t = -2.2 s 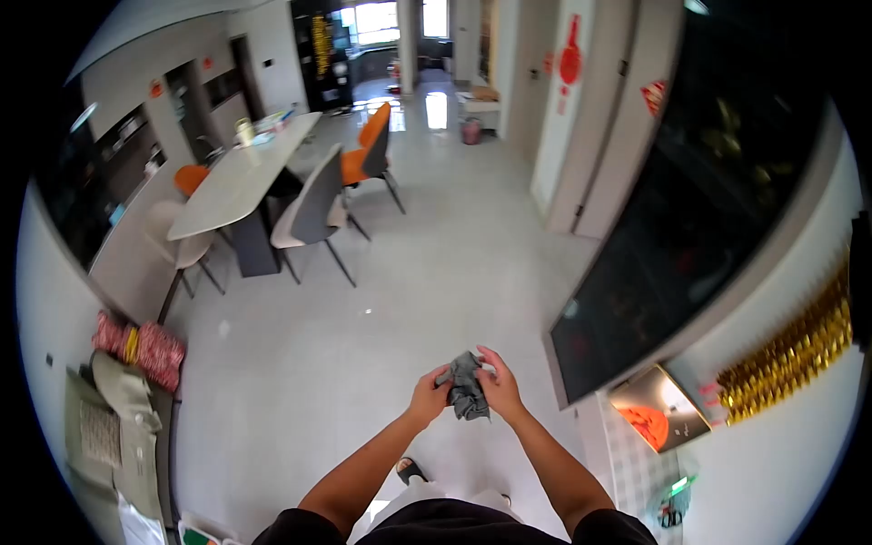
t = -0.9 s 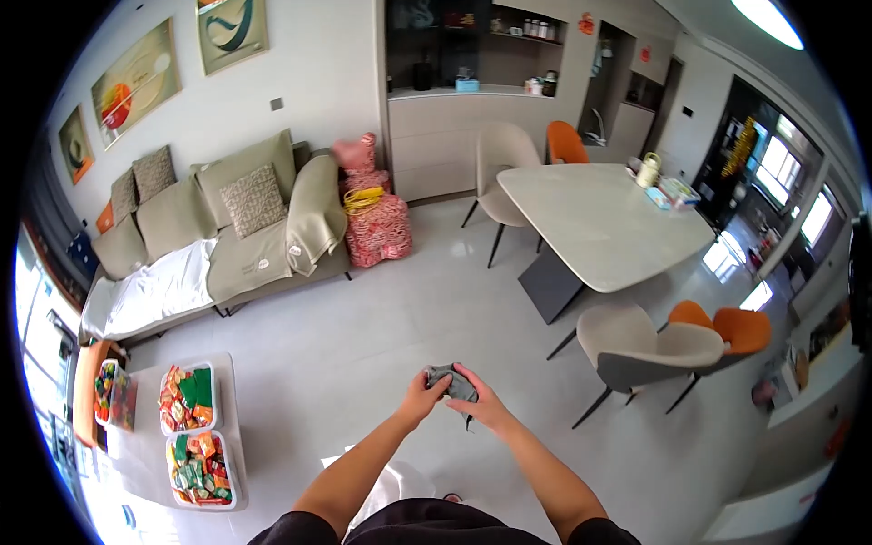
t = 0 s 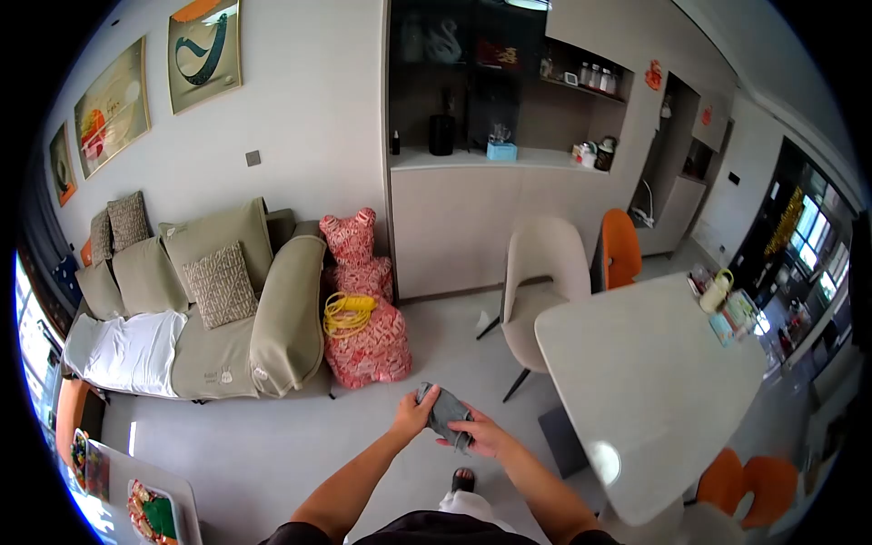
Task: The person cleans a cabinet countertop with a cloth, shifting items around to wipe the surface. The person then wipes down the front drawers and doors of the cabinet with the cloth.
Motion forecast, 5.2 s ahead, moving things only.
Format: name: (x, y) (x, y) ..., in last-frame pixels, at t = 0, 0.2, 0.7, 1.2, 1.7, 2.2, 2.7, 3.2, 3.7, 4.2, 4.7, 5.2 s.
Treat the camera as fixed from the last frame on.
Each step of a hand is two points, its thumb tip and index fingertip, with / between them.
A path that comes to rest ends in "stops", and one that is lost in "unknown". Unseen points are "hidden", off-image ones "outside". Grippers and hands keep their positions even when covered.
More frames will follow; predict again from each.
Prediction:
gray cleaning cloth: (446, 413) (459, 334) (434, 215) (420, 155) (413, 151) (395, 150) (397, 155) (410, 149) (411, 149) (423, 152) (436, 111) (442, 109)
left hand: (438, 385)/(433, 399) (441, 307)/(438, 328) (423, 217)/(421, 217) (413, 168)/(403, 160) (399, 147)/(387, 147) (408, 151)/(402, 147) (402, 154)/(395, 150) (408, 153)/(401, 147) (398, 148)/(387, 145) (406, 149)/(392, 142) (447, 128)/(429, 118) (447, 126)/(430, 116)
right hand: (448, 424)/(443, 404) (467, 335)/(458, 323) (437, 209)/(435, 207) (418, 164)/(417, 160) (416, 161)/(412, 154) (401, 158)/(393, 155) (406, 162)/(398, 159) (414, 156)/(409, 151) (413, 158)/(408, 151) (431, 156)/(424, 152) (444, 117)/(436, 113) (446, 114)/(441, 112)

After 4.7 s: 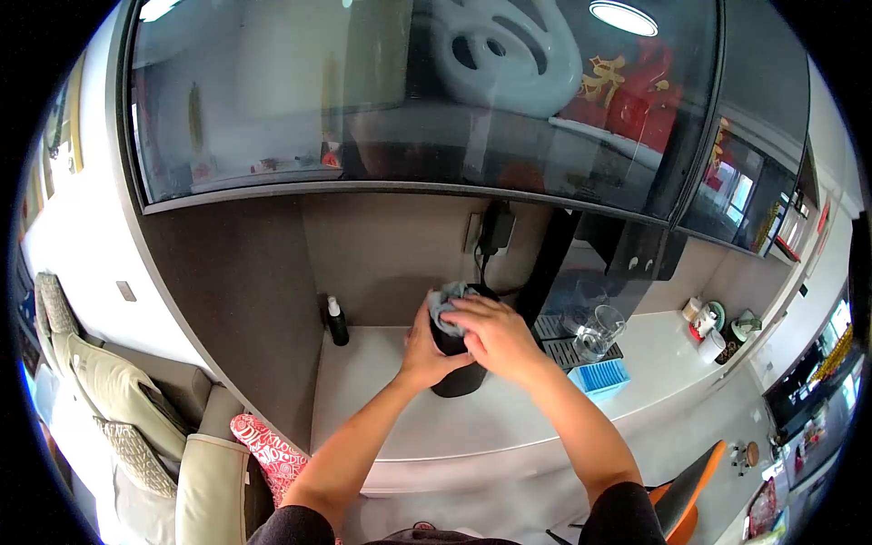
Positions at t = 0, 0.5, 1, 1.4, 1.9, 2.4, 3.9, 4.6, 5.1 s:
gray cleaning cloth: (450, 305) (473, 281) (490, 385) (395, 409) (398, 352) (491, 393) (483, 371) (501, 330) (500, 360)
left hand: (476, 357)/(430, 293) (478, 360)/(431, 294) (427, 391)/(406, 348) (373, 404)/(374, 376) (361, 419)/(361, 391) (436, 417)/(403, 372) (467, 388)/(478, 358) (441, 388)/(426, 363) (437, 415)/(438, 386)
right hand: (474, 333)/(449, 314) (484, 306)/(469, 290) (493, 413)/(484, 399) (402, 446)/(392, 432) (385, 380)/(385, 358) (486, 414)/(482, 399) (480, 392)/(468, 377) (498, 352)/(494, 329) (492, 392)/(485, 368)

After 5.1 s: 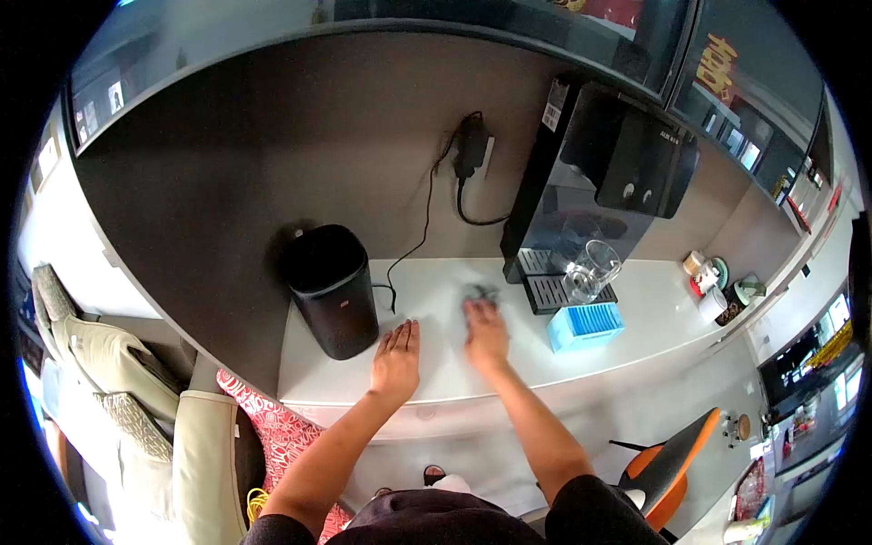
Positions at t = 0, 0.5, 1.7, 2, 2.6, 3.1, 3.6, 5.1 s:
gray cleaning cloth: (480, 296) (435, 352) (420, 344) (458, 341) (465, 357) (522, 371) (597, 367) (583, 344)
black speaker: (331, 292) (331, 292) (364, 284) (423, 277) (444, 274) stops
light blue box: (586, 326) (586, 326) (586, 326) (586, 326) (586, 326) (586, 326) (585, 332) (531, 348)
left hand: (410, 355)/(411, 323) (387, 375)/(399, 347) (377, 338)/(335, 302) (419, 332)/(381, 292) (436, 351)/(419, 320) (498, 385)/(506, 357) (573, 365)/(547, 315) (497, 372)/(489, 330)
right hand: (472, 331)/(463, 305) (439, 387)/(429, 362) (420, 352)/(414, 309) (462, 350)/(458, 308) (473, 373)/(467, 342) (531, 392)/(524, 363) (609, 367)/(617, 335) (579, 376)/(576, 359)

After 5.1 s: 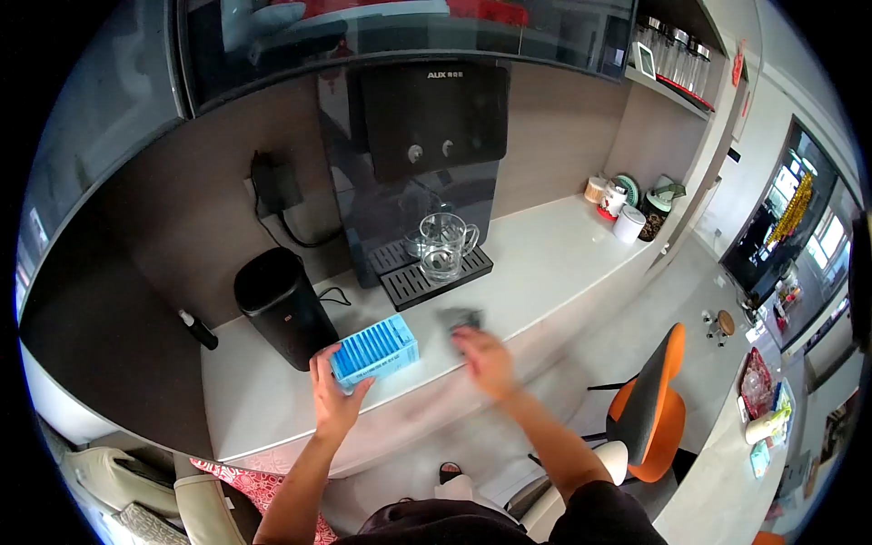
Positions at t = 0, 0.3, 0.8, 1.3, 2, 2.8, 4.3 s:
gray cleaning cloth: (461, 323) (473, 296) (467, 291) (409, 287) (422, 213) (377, 242) (437, 235)
clear glass mug: (443, 247) (443, 247) (445, 244) (368, 267) (355, 284) (349, 293) (366, 271)
left hand: (369, 382)/(338, 346) (419, 345)/(389, 293) (462, 269)/(424, 240) (396, 286)/(353, 259) (384, 303)/(339, 275) (380, 312)/(332, 285) (396, 291)/(352, 260)
right hand: (470, 356)/(458, 341) (487, 294)/(491, 260) (479, 289)/(469, 257) (421, 302)/(398, 287) (422, 238)/(415, 215) (391, 267)/(375, 260) (437, 242)/(436, 229)

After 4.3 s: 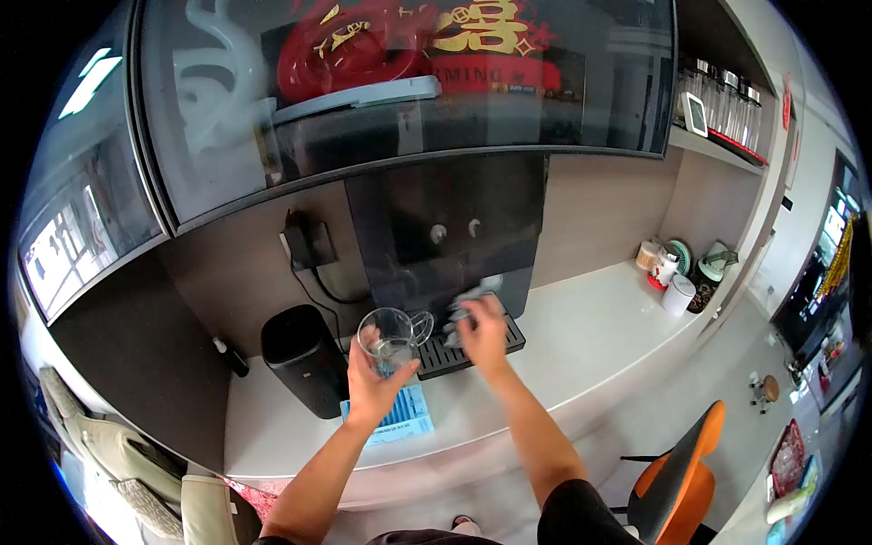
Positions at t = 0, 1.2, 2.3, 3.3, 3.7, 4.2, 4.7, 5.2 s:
gray cleaning cloth: (466, 311) (453, 315) (463, 299) (459, 272) (450, 275) (421, 278) (423, 277) (467, 289)
clear glass mug: (388, 341) (385, 340) (389, 338) (370, 334) (379, 338) (375, 344) (358, 365) (376, 367)
left hand: (415, 366)/(375, 329) (410, 365)/(370, 333) (415, 362)/(376, 329) (397, 358)/(355, 324) (403, 361)/(362, 325) (401, 366)/(361, 334) (384, 391)/(342, 352) (404, 394)/(362, 353)
right hand: (465, 317)/(465, 304) (463, 328)/(455, 317) (468, 312)/(461, 298) (459, 302)/(447, 271) (446, 298)/(445, 262) (432, 294)/(416, 266) (432, 293)/(412, 263) (472, 314)/(458, 293)

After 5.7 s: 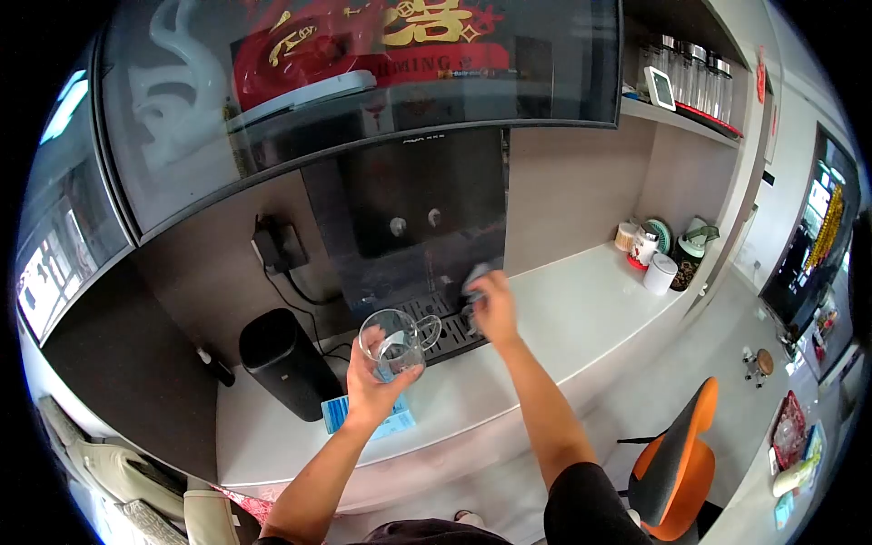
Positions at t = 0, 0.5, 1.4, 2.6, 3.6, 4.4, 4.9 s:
gray cleaning cloth: (477, 286) (497, 277) (493, 262) (459, 411) (521, 344) (539, 273) (585, 257)
light blue box: (368, 414) (368, 414) (368, 414) (399, 412) (448, 376) stops
clear glass mug: (392, 343) (410, 326) (437, 312) stops
left hand: (418, 370)/(378, 330) (433, 353)/(397, 314) (458, 333)/(417, 303) (385, 441)/(370, 406) (532, 385)/(549, 361) (542, 319)/(532, 287) (541, 301)/(531, 274)
right hand: (484, 299)/(475, 287) (499, 281)/(499, 268) (492, 270)/(493, 256) (456, 412)/(444, 389) (518, 380)/(510, 359) (541, 295)/(528, 284) (583, 276)/(578, 261)

